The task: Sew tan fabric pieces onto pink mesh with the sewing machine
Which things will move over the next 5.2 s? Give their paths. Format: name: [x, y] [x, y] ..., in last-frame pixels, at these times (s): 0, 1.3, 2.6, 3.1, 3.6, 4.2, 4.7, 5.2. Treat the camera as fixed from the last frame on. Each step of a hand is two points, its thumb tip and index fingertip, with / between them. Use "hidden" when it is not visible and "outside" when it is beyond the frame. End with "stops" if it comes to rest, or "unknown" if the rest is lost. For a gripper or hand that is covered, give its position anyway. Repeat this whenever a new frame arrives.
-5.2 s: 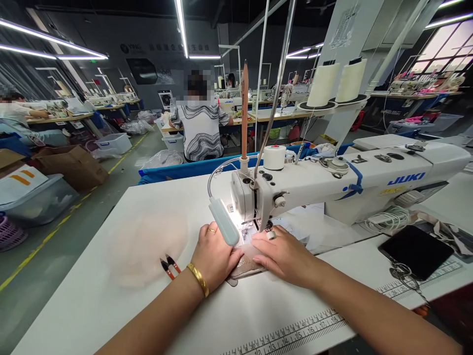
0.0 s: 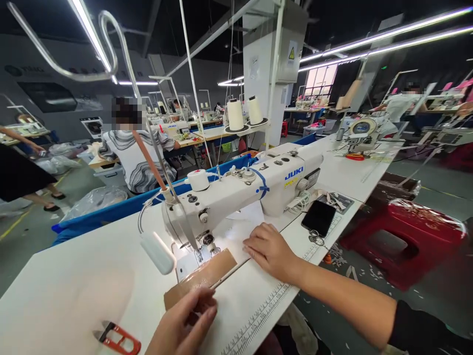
sheer pink mesh piece: [231, 281] [205, 290] [210, 277] [202, 280] [214, 302] [211, 303] [212, 303] [212, 307]
right hand: [245, 247]/[242, 248] [234, 264]/[226, 256] [246, 224]/[241, 227] [219, 255]/[219, 247] [245, 289]/[230, 249] [213, 293]/[216, 287] [203, 277]/[205, 278] [207, 278]/[210, 282]

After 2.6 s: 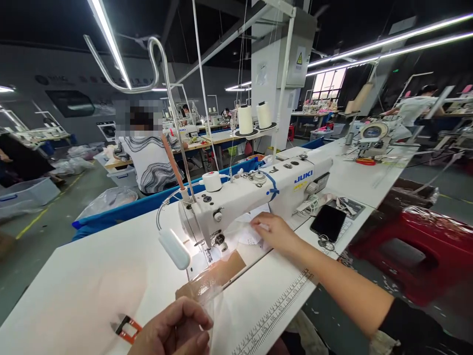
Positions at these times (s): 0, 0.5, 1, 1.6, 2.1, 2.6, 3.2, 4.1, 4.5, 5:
sheer pink mesh piece: [220, 276] [212, 279] [227, 298] [222, 300] [223, 301] [223, 305] [227, 303] [226, 298] [226, 292] [225, 287]
right hand: [255, 226]/[250, 229] [229, 256]/[228, 247] [256, 287]/[240, 249] [224, 291]/[227, 286] [214, 276]/[216, 276] [218, 276]/[221, 280] [220, 279]/[224, 280] [225, 266]/[227, 276] [226, 263]/[227, 272] [229, 262]/[227, 272]

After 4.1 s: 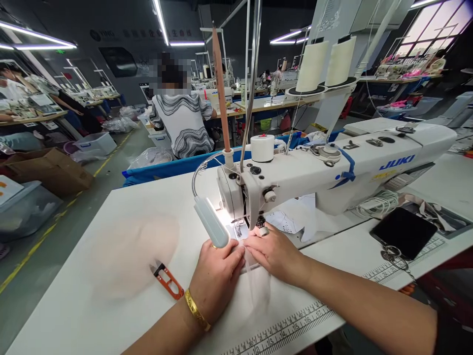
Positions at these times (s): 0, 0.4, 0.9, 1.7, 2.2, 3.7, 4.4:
sheer pink mesh piece: [253, 276] [252, 269] [251, 264] [242, 246] [247, 263] [242, 249] [245, 251]
left hand: [239, 254]/[247, 251] [239, 255]/[244, 244] [240, 256]/[245, 242] [232, 256]/[239, 257] [235, 262]/[246, 269] [229, 253]/[244, 254] [228, 253]/[242, 256]
right hand: [253, 244]/[254, 254] [254, 240]/[254, 249] [257, 241]/[254, 249] [252, 237]/[255, 248] [254, 266]/[263, 273] [252, 248]/[252, 256] [256, 250]/[256, 257]

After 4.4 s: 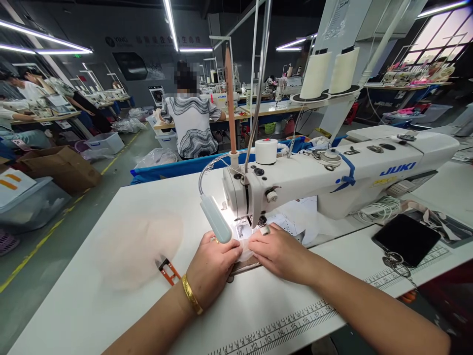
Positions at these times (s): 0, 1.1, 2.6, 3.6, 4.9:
sheer pink mesh piece: [246, 249] [242, 241] [245, 249] [245, 248] [225, 271]
left hand: [230, 251]/[243, 254] [231, 241]/[240, 244] [236, 248]/[242, 248] [230, 249]/[242, 253] [214, 252]/[203, 265]
right hand: [257, 250]/[256, 257] [256, 241]/[249, 242] [261, 248]/[248, 252] [260, 248]/[252, 253] [243, 266]/[233, 271]

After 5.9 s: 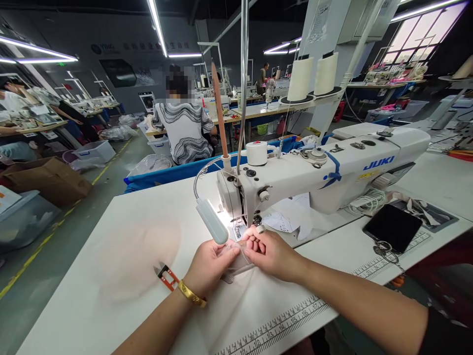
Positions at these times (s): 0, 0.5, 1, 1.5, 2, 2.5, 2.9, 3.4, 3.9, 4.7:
sheer pink mesh piece: [242, 271] [241, 273] [241, 276] [240, 280] [238, 276] [236, 277] [242, 280] [240, 277] [247, 272] [245, 253]
left hand: [241, 248]/[238, 257] [243, 249]/[242, 257] [246, 252]/[237, 252] [244, 264]/[241, 263] [247, 269]/[241, 264] [244, 269]/[240, 262] [246, 254]/[241, 258] [245, 252]/[237, 249] [239, 254]/[245, 259] [236, 248]/[243, 248]
right hand: [246, 251]/[245, 247] [246, 249]/[248, 253] [247, 249]/[251, 255] [243, 254]/[250, 264] [242, 259]/[248, 268] [242, 260]/[250, 270] [246, 250]/[249, 255] [248, 249]/[252, 255] [249, 244]/[248, 252] [253, 240]/[252, 248]

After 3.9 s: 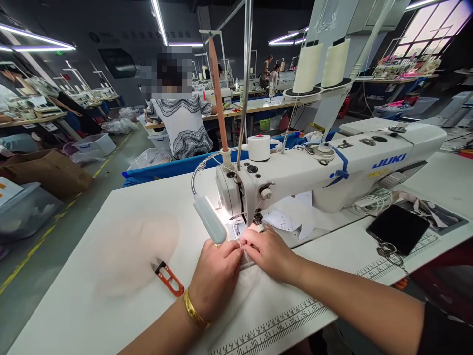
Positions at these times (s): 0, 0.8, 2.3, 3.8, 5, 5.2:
sheer pink mesh piece: [245, 271] [243, 251] [241, 251] [237, 240] [242, 244] [243, 247]
left hand: [237, 252]/[244, 258] [234, 247]/[241, 246] [232, 258]/[245, 263] [228, 241]/[236, 246] [231, 254]/[243, 255] [233, 255]/[245, 255]
right hand: [248, 242]/[247, 250] [252, 238]/[251, 247] [260, 257]/[253, 265] [256, 243]/[241, 246] [258, 248]/[254, 258] [258, 248]/[258, 258]

